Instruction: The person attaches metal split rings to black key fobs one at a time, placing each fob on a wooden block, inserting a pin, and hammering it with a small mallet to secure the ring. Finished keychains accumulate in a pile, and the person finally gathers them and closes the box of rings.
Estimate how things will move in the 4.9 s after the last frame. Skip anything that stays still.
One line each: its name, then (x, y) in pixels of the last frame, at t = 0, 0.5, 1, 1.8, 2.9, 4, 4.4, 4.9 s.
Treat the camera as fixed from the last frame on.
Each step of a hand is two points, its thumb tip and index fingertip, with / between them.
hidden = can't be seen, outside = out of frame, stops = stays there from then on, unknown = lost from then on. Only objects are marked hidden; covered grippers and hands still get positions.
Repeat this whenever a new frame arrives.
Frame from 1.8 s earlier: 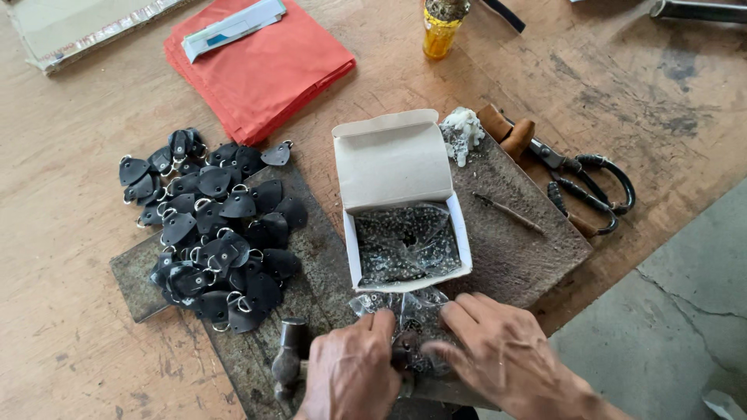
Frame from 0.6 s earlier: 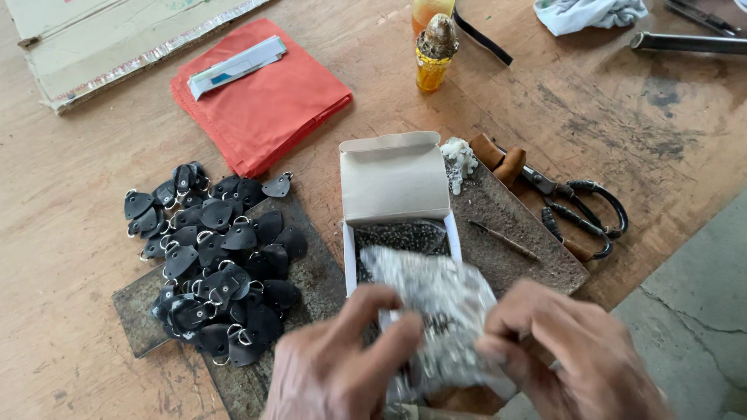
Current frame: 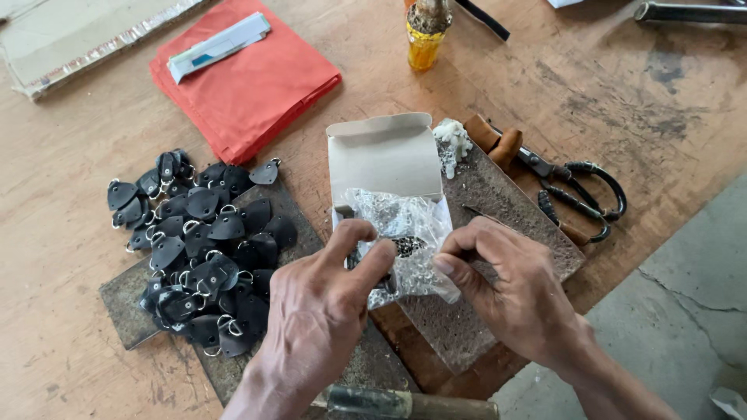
clear plastic bag of metal fittings: (399, 243) (384, 231) (335, 115) stops
small white cardboard box: (390, 222) (390, 222) (384, 221) (357, 126) (342, 121) stops
ball-peen hammer: (379, 404) (379, 404) (357, 389) (405, 140) (367, 99) stops
thin metal punch: (476, 212) (476, 212) (476, 212) hidden (509, 219) (526, 263) (545, 252) (563, 263)
square worn brown block: (484, 251) (484, 251) (484, 251) (484, 251) (484, 251) (445, 261) (459, 262) (461, 257)
thick dark metal setter rod: hidden (354, 259) (315, 235) (316, 140) (356, 173) (341, 181) stops
left hand: (340, 272)/(382, 251) (361, 256)/(379, 236) (330, 228)/(313, 231) (317, 150)/(321, 165) (340, 188)/(347, 167) (399, 318)/(365, 272) (407, 313)/(348, 258) (419, 312)/(367, 265)
right hand: (435, 260)/(443, 260) (513, 233)/(514, 215) (397, 409)/(390, 366) (452, 193)/(461, 197) (521, 237)/(533, 224) (541, 278)/(542, 273) (558, 270)/(559, 257) (574, 285)/(559, 274)

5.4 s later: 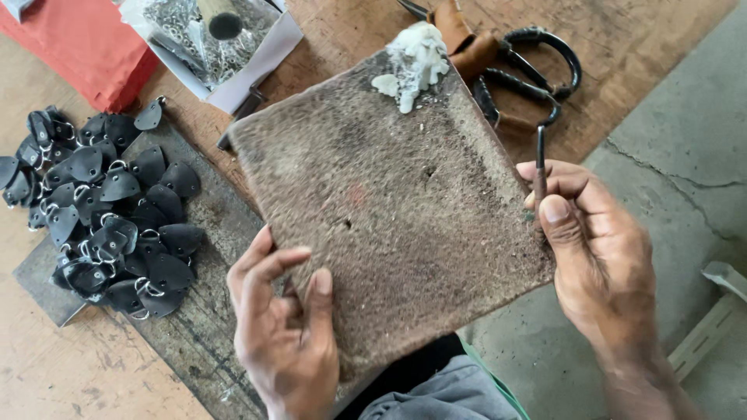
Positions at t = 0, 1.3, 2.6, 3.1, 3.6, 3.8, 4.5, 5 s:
square worn brown block: (391, 210) (243, 317) hidden hidden hidden (223, 332) stops
left hand: (322, 272)/(301, 252) (344, 306)/(328, 261) unknown
right hand: (542, 206)/(528, 181) (347, 310)/(332, 273) (418, 244)/(411, 227) (409, 233)/(404, 218) (400, 268)/(391, 248) (409, 278)/(398, 257) (366, 218)/(344, 194) (296, 276)/(222, 205)

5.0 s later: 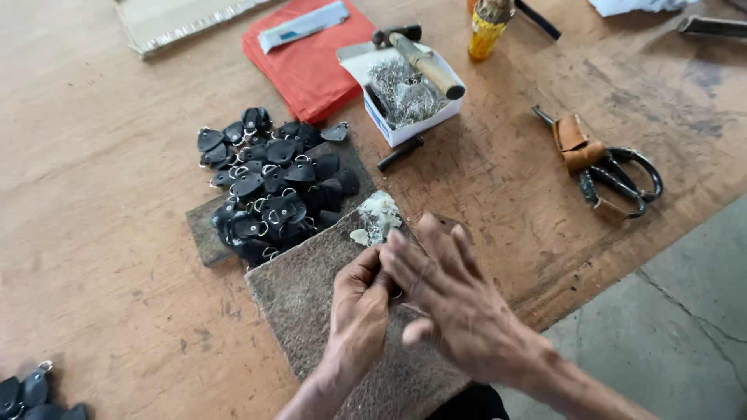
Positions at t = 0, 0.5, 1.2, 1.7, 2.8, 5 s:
thin metal punch: hidden hidden hidden (409, 289) (350, 366) hidden
square worn brown block: (344, 315) (344, 315) (344, 315) (344, 315) (374, 329) (360, 318)
black leather key fob with ring: hidden hidden (336, 337) (350, 378) (348, 389) (348, 389)
left hand: (392, 256)/(412, 248) (344, 284)/(376, 250) (373, 325)/(376, 284) (378, 353)/(374, 343) (310, 372)/(325, 372) unknown
right hand: (407, 302)/(393, 227) (351, 265)/(340, 203) (315, 216)/(305, 183) (424, 305)/(432, 285) (458, 288)/(463, 278) (485, 121)/(449, 143)

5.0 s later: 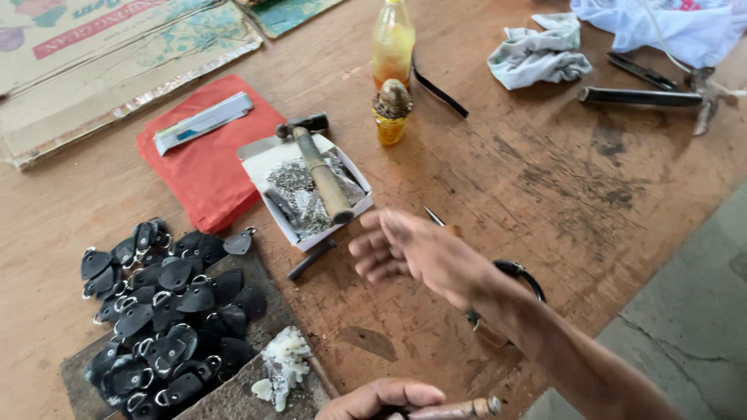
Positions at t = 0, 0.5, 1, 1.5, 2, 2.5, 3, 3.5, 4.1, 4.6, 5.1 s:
ball-peen hammer: (319, 169) (329, 177) (371, 310) outside outside outside outside outside outside outside hidden
thin metal punch: hidden (348, 412) outside outside outside outside outside outside outside outside outside
right hand: (394, 218)/(367, 233) (354, 226)/(349, 216) (376, 376)/(374, 334) outside outside/(371, 410) outside outside outside outside outside unknown

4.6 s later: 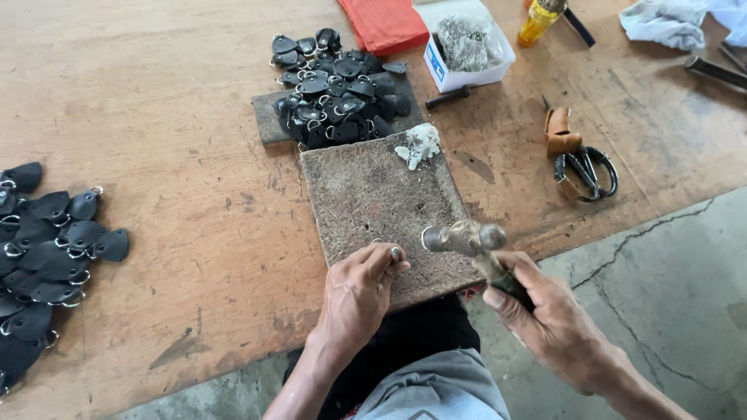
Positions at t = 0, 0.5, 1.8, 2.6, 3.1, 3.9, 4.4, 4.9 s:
ball-peen hammer: (500, 276) outside (445, 260) (505, 275) (517, 268) (475, 261) (495, 262) (516, 263)
thin metal punch: (394, 257) (404, 251) (347, 264) (376, 243) (381, 247) (407, 250) (375, 244) (386, 247)
left hand: (399, 268)/(399, 258) (406, 260)/(403, 252) (373, 270)/(369, 271) (392, 257)/(386, 254) (395, 261)/(388, 257) (399, 264)/(397, 258) (389, 259)/(384, 251) (395, 261)/(391, 254)
right hand: (493, 300)/(482, 274) (737, 281)/(690, 196) (430, 247)/(421, 235) (490, 286)/(473, 260) (503, 278)/(484, 247) (463, 283)/(469, 274) (478, 265)/(465, 254) (504, 271)/(484, 258)

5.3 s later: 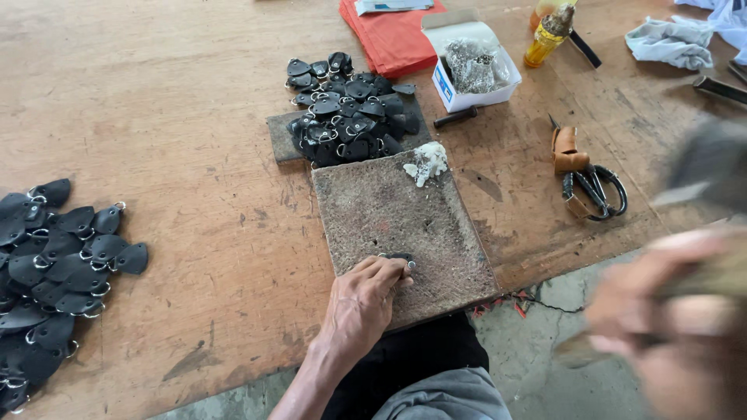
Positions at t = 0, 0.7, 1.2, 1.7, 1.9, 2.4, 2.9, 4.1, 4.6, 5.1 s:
ball-peen hammer: (689, 286) (451, 282) (467, 284) (459, 275) (468, 283) (488, 316) (490, 317) (472, 268) (515, 231) (566, 231)
thin metal punch: (410, 267) (374, 244) (356, 277) (348, 280) (345, 274) (373, 249) (380, 258) (400, 260) stops
black leather key fob with ring: (399, 260) (396, 272) (394, 276) (391, 272) (390, 272) (395, 274) (396, 276) (400, 281) stops
left hand: (403, 282)/(405, 271) (383, 257)/(380, 255) (376, 288)/(371, 291) (371, 290)/(372, 294) (368, 285)/(368, 284) (392, 266)/(388, 265) (395, 274)/(392, 270) (399, 271)/(400, 268) stops
right hand: (629, 298)/(605, 296) (442, 262)/(426, 262) (455, 263)/(439, 259) (447, 253)/(431, 249) (455, 267)/(437, 265) (472, 320)/(472, 313) (471, 319)/(478, 312) (474, 286)/(476, 274) (517, 281)/(507, 270) (519, 251)/(507, 232)

